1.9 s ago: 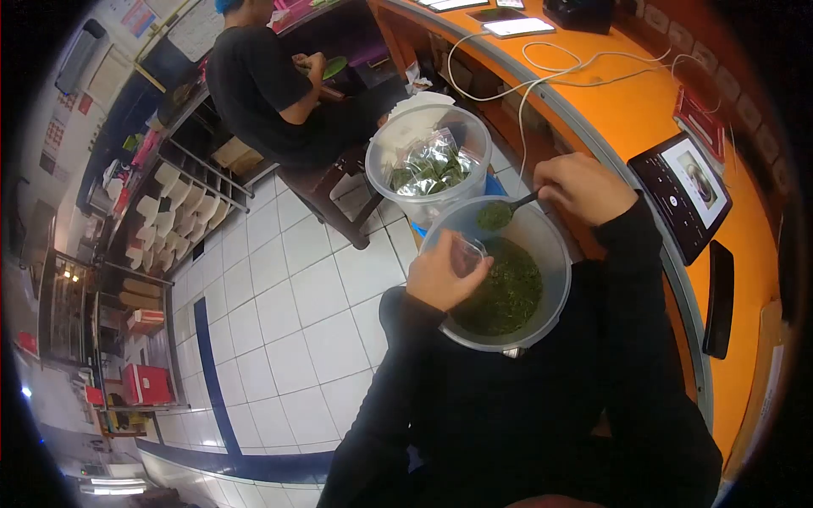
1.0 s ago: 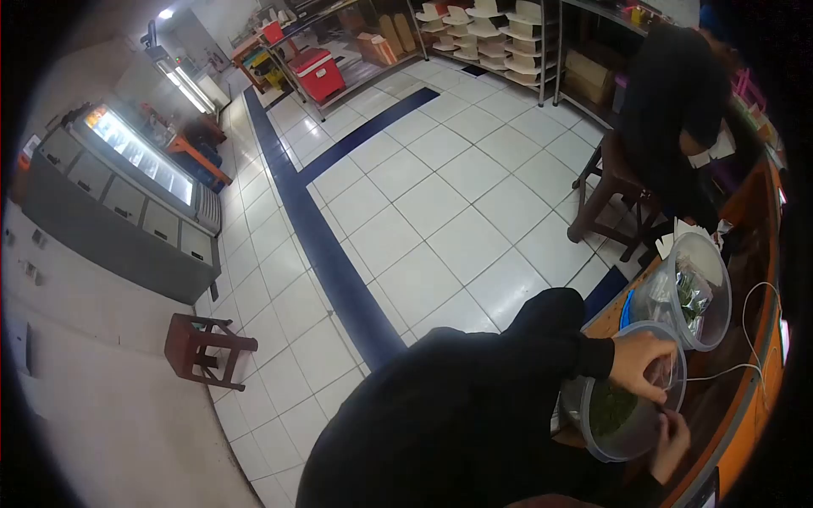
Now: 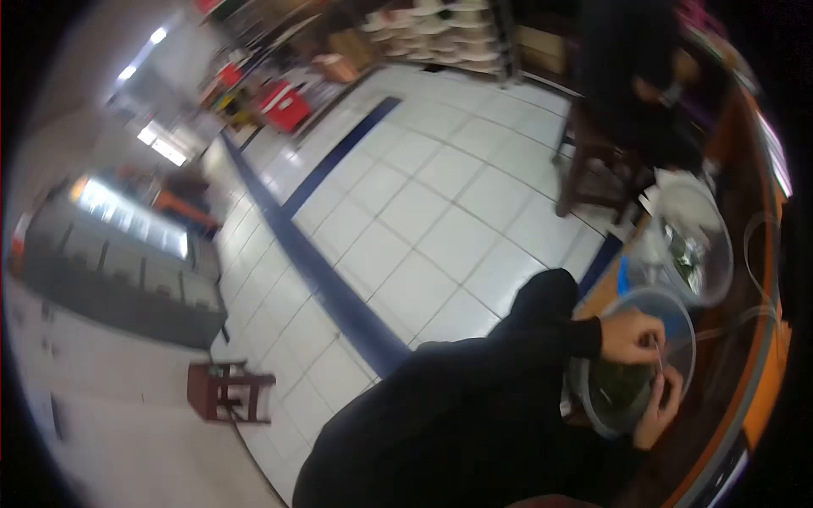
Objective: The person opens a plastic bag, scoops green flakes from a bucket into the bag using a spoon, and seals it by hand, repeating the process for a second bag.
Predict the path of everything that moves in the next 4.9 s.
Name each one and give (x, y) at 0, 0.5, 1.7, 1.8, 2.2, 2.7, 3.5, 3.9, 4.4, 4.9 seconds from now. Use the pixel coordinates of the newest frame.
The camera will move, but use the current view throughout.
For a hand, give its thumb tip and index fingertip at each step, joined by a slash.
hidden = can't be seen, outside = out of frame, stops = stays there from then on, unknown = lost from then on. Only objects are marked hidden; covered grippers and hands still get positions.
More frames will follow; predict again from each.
small clear zip bag: (654, 357) (653, 373) (660, 352) (690, 309) hidden hidden hidden hidden hidden hidden
left hand: (653, 356)/(655, 345) (653, 359)/(654, 352) (674, 325)/(670, 321) (702, 276)/(700, 269) (687, 237)/(684, 216) (565, 331)/(570, 322) (566, 348)/(573, 340) (565, 352)/(573, 343) (564, 358)/(572, 348) (546, 418)/(551, 407)
right hand: (661, 375)/(660, 372) (659, 377)/(665, 373) (665, 404)/(667, 405) (667, 426)/(669, 428) (599, 428)/(599, 428) (561, 412)/(576, 408) (565, 411)/(577, 407) (564, 410)/(574, 406) (569, 416)/(578, 413) (628, 473)/(624, 470)

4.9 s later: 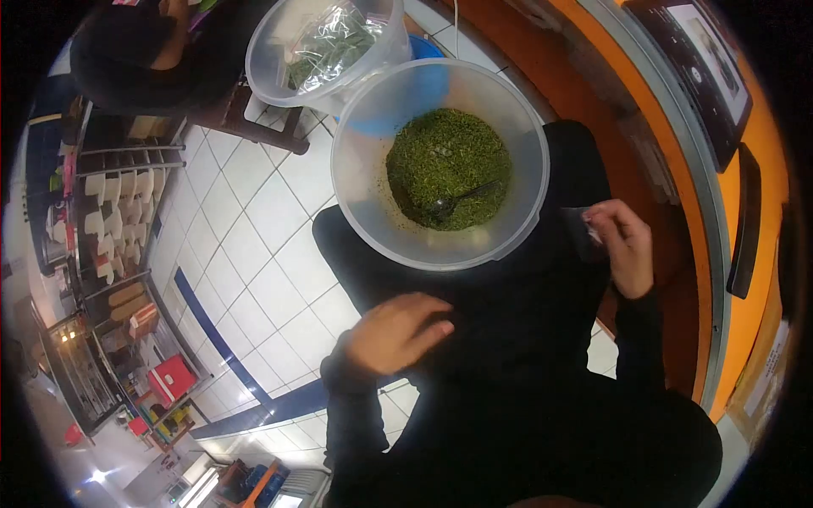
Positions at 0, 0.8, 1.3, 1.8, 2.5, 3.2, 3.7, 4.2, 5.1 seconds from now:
small clear zip bag: (583, 232) (515, 298) (522, 315) (507, 332) (476, 267) (470, 259) (415, 208) (389, 169) (378, 173)
left hand: (447, 328)/(445, 306) (504, 278)/(505, 233) (509, 307)/(500, 281) (491, 299)/(480, 286) (479, 262)/(480, 226) (487, 272)/(466, 231) (446, 218)/(425, 197) (421, 159)/(392, 154) (414, 161)/(382, 157)
right hand: (594, 213)/(587, 216) (509, 260)/(519, 257) (514, 278)/(513, 260) (524, 313)/(531, 299) (493, 302)/(462, 279) (470, 292)/(480, 277) (503, 183)/(477, 171) (474, 176)/(472, 167) (427, 162)/(435, 155)

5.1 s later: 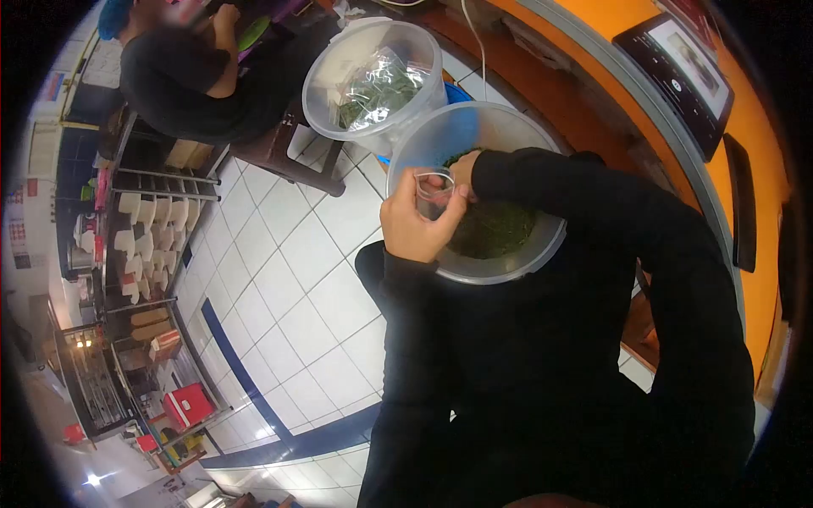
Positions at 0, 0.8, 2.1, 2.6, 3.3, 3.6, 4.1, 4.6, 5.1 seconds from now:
black plastic spoon: hidden (478, 148) (506, 206) stops
small clear zip bag: (433, 194) (451, 199) (472, 196) (472, 205) (473, 208) (468, 208) (392, 161) hidden hidden
left hand: (463, 185)/(435, 182) (475, 191)/(441, 183) (469, 193)/(459, 175) (448, 188)/(447, 183) (467, 191)/(464, 185) (457, 193)/(454, 189) (343, 135)/(344, 136) (398, 124)/(378, 109) (408, 134)/(399, 122)
right hand: (465, 195)/(471, 189) (506, 127)/(503, 118) (503, 183)/(503, 175) (498, 192)/(499, 186) (479, 190)/(480, 179) (474, 194)/(479, 188) (574, 192)/(575, 190) (529, 257)/(531, 251) (516, 262)/(520, 261)

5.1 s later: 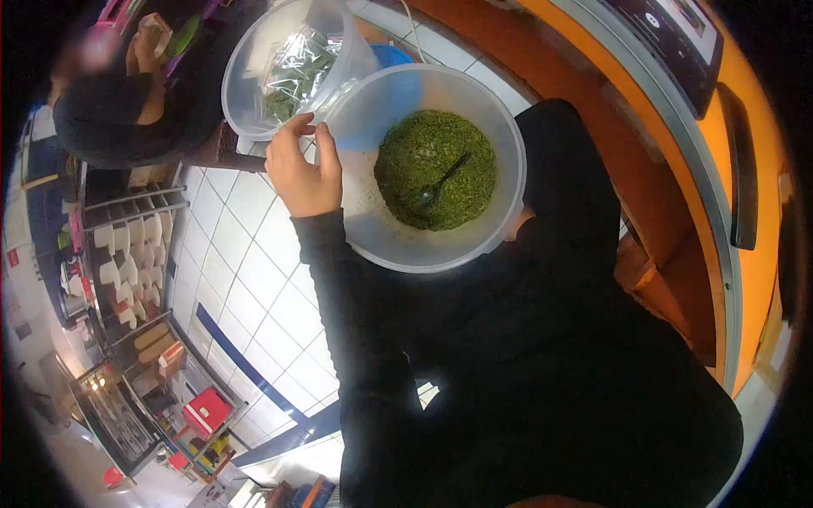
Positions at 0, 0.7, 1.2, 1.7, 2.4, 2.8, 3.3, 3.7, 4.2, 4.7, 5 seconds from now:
small clear zip bag: hidden hidden hidden (531, 216) (505, 240) (498, 231) (524, 271) (515, 301) (491, 321) (472, 320) (446, 246)
left hand: (322, 123)/(310, 113) (325, 125)/(313, 115) (324, 123)/(313, 114) (324, 124)/(310, 113) (507, 219)/(505, 160) (488, 213)/(485, 170) (506, 248)/(499, 221) (505, 289)/(493, 264) (477, 279)/(471, 279) (501, 274)/(491, 271) (479, 270)/(465, 191)
right hand: (486, 222)/(491, 219) (477, 219)/(485, 210) (484, 215)/(483, 205) (533, 190)/(528, 194) (534, 215)/(530, 212) (517, 216)/(518, 221) (510, 237)/(518, 218) (513, 258)/(519, 239) (520, 279)/(521, 260) (513, 317)/(495, 314) (474, 236)/(450, 240)

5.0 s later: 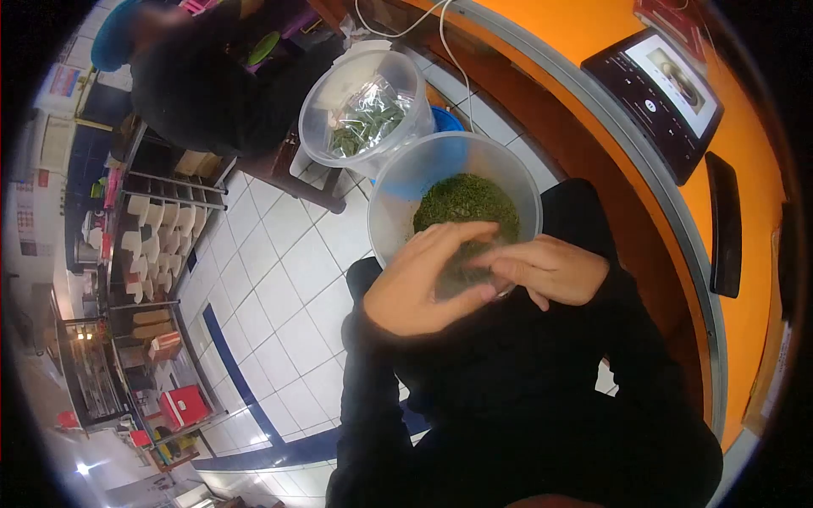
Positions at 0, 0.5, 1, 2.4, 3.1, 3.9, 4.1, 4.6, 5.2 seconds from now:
black plastic spoon: (486, 228) (486, 228) hidden hidden hidden (448, 166) (459, 178) (483, 205) (473, 249)
small clear zip bag: (470, 271) (454, 251) (441, 235) (412, 209) (407, 209) (416, 211) (412, 212) (418, 217) (433, 218)
left hand: (493, 289)/(491, 230) (487, 286)/(478, 252) (467, 252)/(451, 229) (433, 208)/(409, 201) (431, 206)/(405, 198) (436, 207)/(408, 199) (438, 208)/(409, 200) (447, 218)/(418, 207) (440, 216)/(429, 196)
right hand: (493, 265)/(473, 273) (470, 275)/(480, 294) (473, 225)/(466, 225) (436, 211)/(440, 201) (446, 203)/(445, 198) (463, 139)/(463, 131) (437, 202)/(427, 196) (499, 196)/(502, 179) (460, 208)/(463, 200)

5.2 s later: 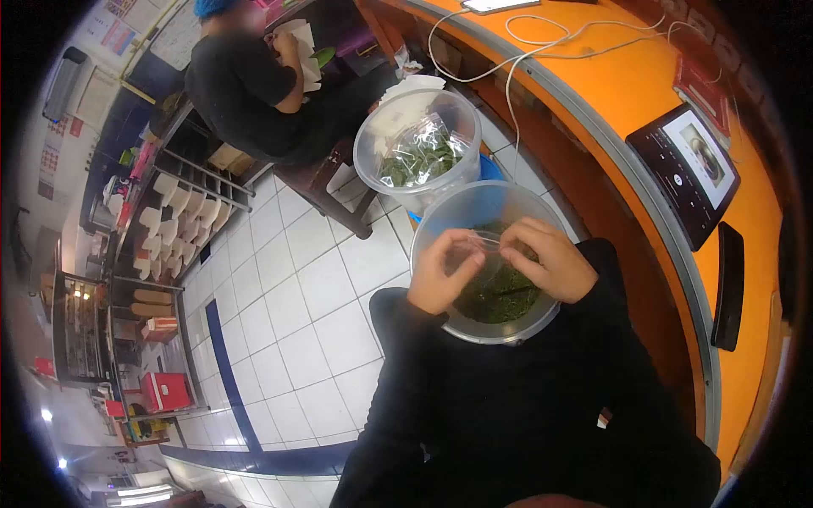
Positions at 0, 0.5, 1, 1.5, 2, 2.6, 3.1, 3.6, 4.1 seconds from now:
small clear zip bag: (480, 258) (481, 269) (480, 265) (487, 266) (482, 267) (451, 240) hidden hidden hidden
left hand: (486, 257)/(478, 237) (468, 245)/(469, 240) (467, 243)/(466, 239) (475, 248)/(472, 242) (478, 252)/(475, 247) (427, 222)/(424, 221) (393, 149)/(365, 133) (435, 197)/(427, 182) (436, 197)/(429, 183)
right hand: (507, 253)/(510, 245) (504, 258)/(507, 251) (505, 255)/(508, 248) (492, 255)/(496, 244) (489, 257)/(496, 246) (552, 269)/(557, 263) (534, 328)/(535, 324) (517, 336)/(523, 317) (515, 324)/(522, 317)

